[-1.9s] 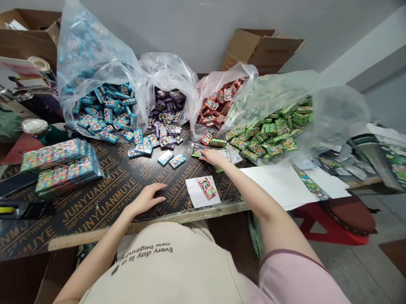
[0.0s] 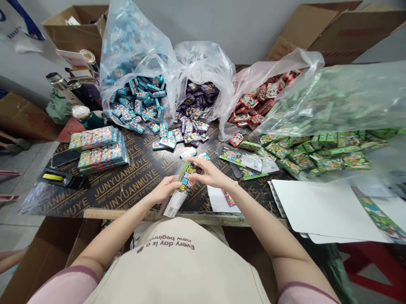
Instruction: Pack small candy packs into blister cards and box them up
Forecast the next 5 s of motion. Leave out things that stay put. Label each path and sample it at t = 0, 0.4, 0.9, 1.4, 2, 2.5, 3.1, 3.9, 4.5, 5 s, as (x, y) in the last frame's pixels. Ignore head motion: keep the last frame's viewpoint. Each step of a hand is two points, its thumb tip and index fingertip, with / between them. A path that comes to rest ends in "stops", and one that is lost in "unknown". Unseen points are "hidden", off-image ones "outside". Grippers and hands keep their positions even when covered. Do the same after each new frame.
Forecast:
clear sleeve with green printed card: (180, 187) (182, 182) (185, 180) (184, 177) (187, 178) (185, 177) (186, 186) (185, 190) (183, 192) (182, 192)
left hand: (183, 183)/(187, 183) (181, 177)/(186, 175) (182, 174)/(180, 171) (179, 175)/(184, 175) (181, 181)/(184, 178) (180, 180)/(180, 178) (181, 179)/(181, 177) (182, 171)/(182, 168) (180, 178)/(183, 177) (181, 176)/(180, 176)
right hand: (187, 176)/(181, 161) (185, 172)/(184, 168) (185, 187)/(186, 179) (190, 184)/(191, 180) (188, 180)/(189, 172) (188, 186)/(187, 179) (189, 177)/(188, 173) (196, 170)/(194, 168) (194, 177)/(191, 174) (188, 174)/(188, 174)

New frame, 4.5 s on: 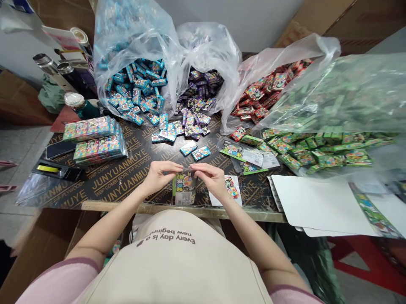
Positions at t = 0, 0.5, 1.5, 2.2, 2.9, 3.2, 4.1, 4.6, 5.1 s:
clear sleeve with green printed card: (184, 187) (183, 188) (162, 175) (156, 174) (165, 173) (164, 172) (165, 166) (162, 172) (159, 174)
blue candy pack: (201, 153) (201, 153) (200, 154) (185, 184) (190, 174) (189, 177) (183, 166) hidden hidden
purple candy pack: hidden hidden hidden hidden hidden hidden hidden (200, 119) (192, 144)
left hand: (181, 173)/(184, 172) (182, 170)/(181, 171) (144, 168)/(139, 163) (184, 171)/(181, 159) (170, 184)/(172, 155) (168, 184)/(173, 154) (170, 178)/(168, 151) (169, 180)/(172, 159) (180, 161)/(178, 152)
right hand: (195, 172)/(192, 169) (189, 169)/(189, 169) (195, 160)/(202, 145) (186, 192)/(183, 170) (188, 184)/(189, 165) (189, 186)/(187, 165) (186, 174)/(188, 156) (194, 119)/(204, 111) (184, 146)/(189, 134)

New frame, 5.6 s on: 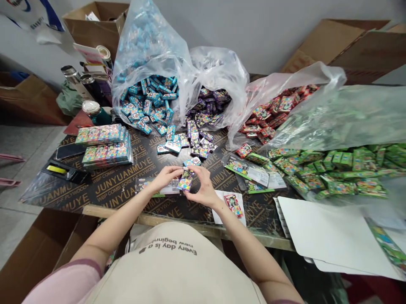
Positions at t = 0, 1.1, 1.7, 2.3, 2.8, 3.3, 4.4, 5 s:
clear sleeve with green printed card: (160, 187) (163, 188) (163, 188) (162, 186) (168, 183) stops
red candy pack: (244, 150) (243, 149) (201, 170) (195, 180) (187, 183) (187, 184) (186, 183) (184, 187)
green candy pack: (258, 159) (258, 159) (258, 159) (258, 159) (258, 159) (259, 156) (194, 180) (190, 186)
left hand: (183, 175)/(183, 172) (170, 195)/(176, 171) (190, 170)/(193, 174) (176, 198)/(179, 171) (173, 194)/(175, 166) (176, 193)/(178, 172) (172, 195)/(178, 169) (169, 196)/(177, 168)
right hand: (188, 189)/(188, 167) (226, 158)/(238, 142) (208, 174)/(216, 149) (194, 187)/(195, 171) (185, 198)/(191, 172) (261, 158)/(265, 152) (195, 189)/(195, 172) (193, 194)/(191, 175)

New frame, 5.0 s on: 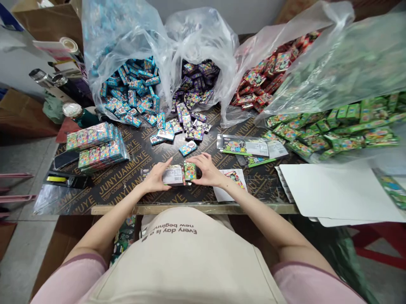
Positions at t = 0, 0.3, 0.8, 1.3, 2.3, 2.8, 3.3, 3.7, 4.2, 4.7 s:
clear sleeve with green printed card: (166, 176) (166, 171) (168, 172) (163, 170) (181, 174) (186, 181) (189, 182) (192, 183) (195, 187) (194, 187)
green candy pack: (190, 171) (199, 164) (196, 168) (198, 163) (184, 150) hidden hidden hidden hidden hidden
left hand: (170, 185)/(172, 157) (170, 180)/(166, 152) (172, 182)/(169, 154) (171, 179)/(163, 152) (180, 161)/(173, 151) (181, 157)/(180, 154) (187, 160)/(184, 158) (188, 164)/(187, 165) (190, 166)/(193, 166) (190, 166)/(193, 166)
right hand: (193, 179)/(187, 161) (197, 171)/(197, 154) (186, 176)/(186, 176) (194, 169)/(194, 156) (195, 148)/(196, 143) (194, 153)/(197, 149) (195, 158)/(195, 157) (196, 159)/(195, 161) (223, 168)/(224, 168) (227, 170)/(223, 170)

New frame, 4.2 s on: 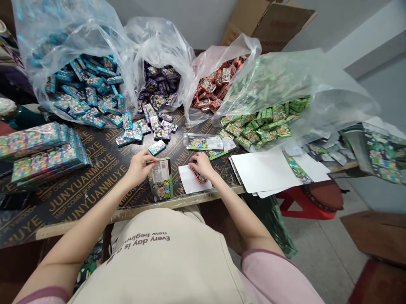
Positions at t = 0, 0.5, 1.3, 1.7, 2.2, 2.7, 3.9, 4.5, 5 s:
clear sleeve with green printed card: (161, 180) (160, 180) (142, 187) (149, 184) (142, 173) (138, 177) (133, 182) (125, 180) (120, 181)
small white backing sheet: (195, 178) (192, 176) (187, 180) (187, 180) (192, 177) (192, 178) (185, 174) stops
red cartoon-printed pack: (198, 173) (197, 177) (193, 179) (193, 179) (198, 174) (198, 177) (190, 173) stops
left hand: (157, 162)/(160, 161) (157, 162)/(160, 161) (155, 166)/(157, 167) (159, 163)/(158, 163) (147, 180)/(153, 167) (151, 198)/(160, 180) (147, 160)/(146, 161) (143, 165)/(144, 166) (141, 170)/(143, 173)
right hand: (190, 163)/(190, 162) (192, 164)/(189, 164) (154, 161)/(152, 150) (155, 160)/(155, 150) (199, 161)/(199, 161) (197, 164)/(198, 165) (157, 161)/(161, 152) (154, 162)/(157, 159) (155, 163)/(155, 161)

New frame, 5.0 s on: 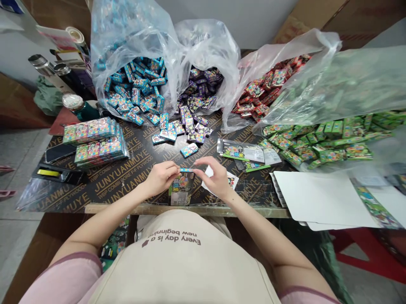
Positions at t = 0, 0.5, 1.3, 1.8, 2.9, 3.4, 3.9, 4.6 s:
clear sleeve with green printed card: (181, 187) (176, 190) (178, 184) (93, 149) (97, 148) stops
clear sleeve with green printed card: (241, 152) (241, 152) (241, 152) (241, 152) (202, 156) (184, 174) (181, 184) (182, 170)
left hand: (180, 173)/(180, 176) (179, 171)/(181, 174) (181, 181)/(179, 174) (109, 154)/(110, 145) (205, 180)/(193, 145) (187, 175)/(197, 165) (188, 181)/(192, 179) (181, 164)/(176, 174)
right hand: (196, 169)/(196, 167) (182, 167)/(184, 154) (185, 161)/(186, 157) (193, 161)/(193, 161) (217, 152)/(207, 151) (193, 160)/(201, 152) (195, 174)/(187, 160) (188, 176)/(185, 170)

